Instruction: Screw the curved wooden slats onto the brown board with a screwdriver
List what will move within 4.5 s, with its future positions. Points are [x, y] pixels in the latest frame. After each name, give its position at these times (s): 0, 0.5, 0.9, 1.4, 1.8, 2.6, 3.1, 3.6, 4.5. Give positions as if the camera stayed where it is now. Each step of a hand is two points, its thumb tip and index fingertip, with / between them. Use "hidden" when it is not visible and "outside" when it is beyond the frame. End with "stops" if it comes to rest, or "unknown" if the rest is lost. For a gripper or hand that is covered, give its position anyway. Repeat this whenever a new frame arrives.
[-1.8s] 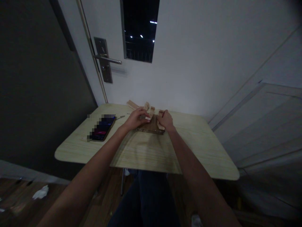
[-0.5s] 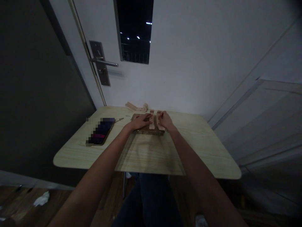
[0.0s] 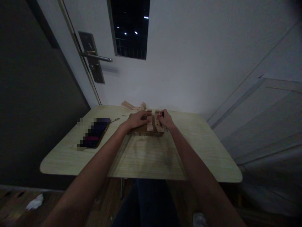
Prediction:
left hand: [150, 120]/[151, 116] [149, 123]/[152, 118] [149, 123]/[152, 119] [148, 122]/[152, 119] [150, 123]/[151, 120] [149, 123]/[150, 119] [149, 122]/[150, 119] [149, 122]/[151, 119] [145, 116]/[145, 118]
right hand: [159, 116]/[159, 114] [156, 114]/[157, 115] [155, 115]/[157, 117] [155, 115]/[157, 117] [155, 115]/[156, 117] [155, 115]/[156, 117] [155, 115]/[156, 117] [155, 116]/[156, 117] [164, 114]/[162, 111]

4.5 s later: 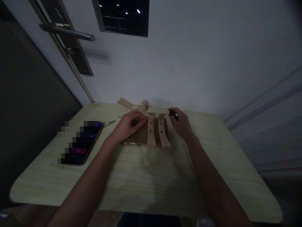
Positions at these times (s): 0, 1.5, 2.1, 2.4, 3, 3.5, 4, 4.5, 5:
black-handled screwdriver: [173, 114] [161, 109] [163, 104] [164, 105] [161, 104] [158, 106] [157, 106] [156, 106] [153, 107]
left hand: [146, 121]/[146, 122] [128, 117]/[131, 116] [150, 118]/[154, 115] [149, 120]/[151, 118] [150, 120]/[152, 121] [153, 122]/[154, 118] [151, 122]/[151, 122] stops
right hand: [172, 116]/[168, 111] [159, 105]/[165, 102] [163, 97]/[167, 92] [162, 98]/[168, 94] [158, 99]/[164, 94] [155, 102]/[161, 97] [154, 101]/[159, 97] [152, 103]/[157, 97] [155, 103]/[149, 95]

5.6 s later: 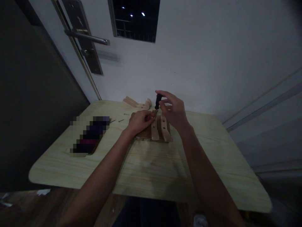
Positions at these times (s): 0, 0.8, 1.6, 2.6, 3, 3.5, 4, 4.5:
right hand: [161, 103]/[155, 92] [159, 104]/[156, 93] [155, 103]/[155, 94] [158, 105]/[159, 94] [157, 107]/[161, 93] stops

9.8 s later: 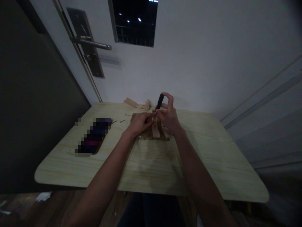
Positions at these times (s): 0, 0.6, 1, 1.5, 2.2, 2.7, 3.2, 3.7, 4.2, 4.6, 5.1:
right hand: [155, 109]/[163, 93] [156, 110]/[162, 93] [156, 110]/[161, 93] [154, 110]/[156, 94] [156, 107]/[155, 99] [158, 105]/[154, 98] stops

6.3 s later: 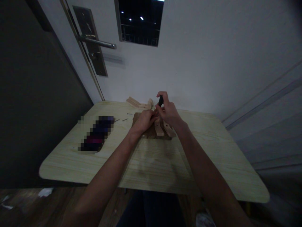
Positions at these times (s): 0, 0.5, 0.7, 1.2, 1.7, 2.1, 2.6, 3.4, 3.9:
right hand: [158, 106]/[157, 98] [157, 106]/[157, 98] [158, 106]/[157, 97] [158, 107]/[158, 97] [159, 110]/[156, 97] [163, 102]/[157, 95] [160, 101]/[157, 96] [165, 104]/[156, 97] [159, 103]/[151, 98]

